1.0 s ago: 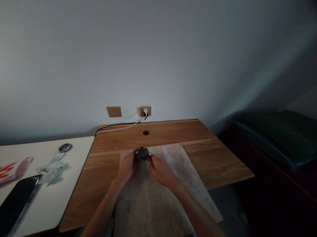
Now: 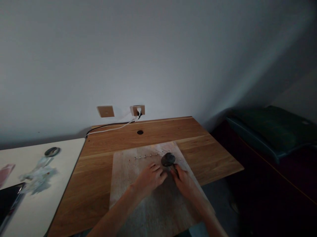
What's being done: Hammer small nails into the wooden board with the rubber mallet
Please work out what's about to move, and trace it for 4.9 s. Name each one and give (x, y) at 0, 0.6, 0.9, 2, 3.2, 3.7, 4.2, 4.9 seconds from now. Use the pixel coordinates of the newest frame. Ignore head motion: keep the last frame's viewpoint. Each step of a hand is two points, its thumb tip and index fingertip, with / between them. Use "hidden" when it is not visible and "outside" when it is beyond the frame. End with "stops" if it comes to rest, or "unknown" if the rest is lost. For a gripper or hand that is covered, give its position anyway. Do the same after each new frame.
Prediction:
black rubber mallet with pale wooden handle: (168, 161) (168, 160) (158, 162) (137, 157) (172, 167) (177, 168) (170, 165) (170, 165)
pale square wooden board: (155, 191) (155, 191) (155, 191) (155, 191) (155, 191) (155, 191) (156, 182) (201, 161)
left hand: (162, 177)/(163, 177) (127, 160)/(129, 160) (128, 162)/(130, 161) (126, 162)/(128, 153) (113, 187)/(111, 177) (112, 191)/(109, 184) unknown
right hand: (172, 170)/(169, 169) (173, 171)/(170, 169) (162, 172)/(160, 171) (140, 168)/(139, 169) (170, 172)/(169, 184) (171, 175)/(172, 188) (200, 186)/(197, 179) (232, 158)/(231, 156)

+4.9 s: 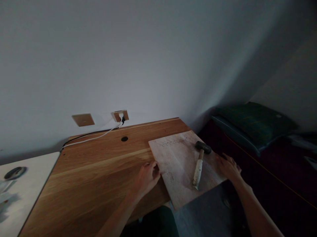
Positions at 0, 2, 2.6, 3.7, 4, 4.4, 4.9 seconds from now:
pale square wooden board: (186, 165) (125, 198) stops
left hand: (157, 173)/(159, 167) (80, 230)/(89, 218) (97, 177)/(108, 167) (109, 167)/(110, 169) (110, 169)/(114, 170) stops
right hand: (217, 158)/(216, 155) (184, 192)/(182, 188) (147, 155)/(146, 154) (139, 157)/(138, 158) (134, 159)/(133, 160) (133, 159)/(132, 161) (125, 162)/(126, 163)

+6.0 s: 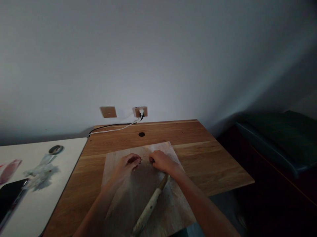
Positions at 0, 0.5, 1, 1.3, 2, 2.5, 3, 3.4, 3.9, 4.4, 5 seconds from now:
black rubber mallet with pale wooden handle: (166, 178) (166, 178) (166, 178) (166, 178) (166, 178) (166, 178) (166, 178) (166, 178) (166, 178) (166, 178) (189, 171)
pale square wooden board: (143, 189) (143, 189) (143, 189) (143, 189) (143, 189) (142, 189) (110, 188) (110, 188) (139, 184) (150, 190) (150, 190)
bunch of small metal nails: hidden (139, 168) (144, 173) (146, 171) (146, 171) (146, 171) (146, 171) (146, 171) (146, 171) (146, 171) (151, 172)
left hand: (140, 159)/(140, 161) (138, 162)/(142, 163) (145, 178)/(149, 172) (138, 186)/(145, 179) (142, 187)/(144, 170) (110, 213)/(111, 194) unknown
right hand: (156, 163)/(151, 164) (142, 167)/(137, 167) (162, 169)/(157, 168) (178, 184)/(176, 174) (169, 181)/(164, 173) (181, 182)/(181, 176) (149, 191)/(149, 183) (152, 189)/(151, 182) (180, 182)/(180, 176) (186, 194)/(183, 186) (184, 197)/(181, 190)

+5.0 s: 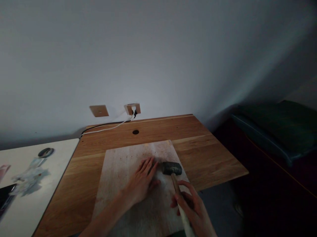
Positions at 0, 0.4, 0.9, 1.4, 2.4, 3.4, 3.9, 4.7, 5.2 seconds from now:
black rubber mallet with pale wooden handle: (172, 169) (184, 166) (179, 167) (178, 168) (177, 167) (173, 165) (173, 163) stops
bunch of small metal nails: (146, 169) (150, 169) (154, 169) (152, 169) hidden (144, 171) stops
left hand: (158, 181)/(159, 163) (158, 172)/(164, 166) (150, 170)/(157, 167) (148, 176)/(153, 165) (153, 167)/(155, 169) (138, 160)/(141, 159) (145, 160)/(146, 160) (161, 150)/(164, 151) (162, 152)/(164, 151)
right hand: (175, 193)/(174, 186) (186, 194)/(187, 181) (182, 196)/(181, 186) (183, 199)/(180, 190) (181, 200)/(178, 191) (178, 185)/(174, 183) (182, 185)/(175, 186) (179, 182)/(177, 189) (178, 182)/(175, 188)

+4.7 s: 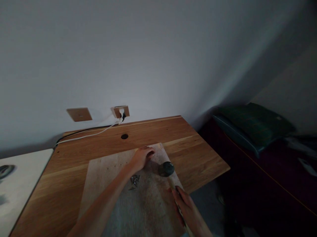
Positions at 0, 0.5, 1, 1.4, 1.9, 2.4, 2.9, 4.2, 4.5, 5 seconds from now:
black rubber mallet with pale wooden handle: (166, 170) (166, 170) (164, 168) (163, 153) (161, 151) (161, 151) (160, 151) (163, 160) stops
left hand: (153, 155)/(155, 155) (153, 156)/(156, 156) (153, 156)/(154, 156) (152, 156)/(154, 155) (152, 157)/(153, 157) (153, 157)/(153, 156) (152, 157)/(153, 156) (149, 158)/(154, 153) (134, 177)/(137, 177) (138, 168)/(144, 165)
right hand: (172, 188)/(170, 194) (172, 188)/(168, 193) (168, 185)/(170, 195) (165, 168)/(166, 175) (163, 164)/(165, 172) (163, 165)/(165, 172) (162, 166)/(163, 172) (165, 174)/(166, 182) (166, 178)/(168, 186) (166, 177)/(167, 185)

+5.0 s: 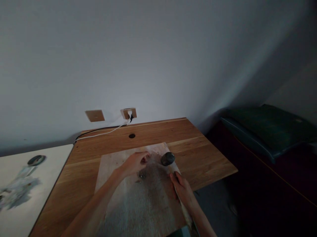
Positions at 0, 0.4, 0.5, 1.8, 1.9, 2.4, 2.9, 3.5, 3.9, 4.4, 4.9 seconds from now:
black rubber mallet with pale wooden handle: (168, 159) (168, 160) (168, 160) (156, 149) (157, 149) (154, 150) (155, 150) (155, 152) (163, 161) stops
left hand: (144, 164)/(149, 162) (149, 155)/(153, 153) (149, 155)/(152, 153) (150, 156)/(151, 154) (151, 155)/(152, 155) (149, 158)/(151, 154) (148, 156)/(150, 156) (142, 159)/(145, 157) (137, 174)/(141, 175) (140, 157)/(146, 154) (142, 157)/(145, 153)
right hand: (170, 173)/(171, 181) (170, 173)/(171, 181) (170, 173)/(170, 181) (158, 163)/(160, 170) (159, 163)/(161, 170) (158, 163)/(160, 171) (157, 163)/(160, 171) (157, 165)/(161, 174) (165, 175)/(167, 185) stops

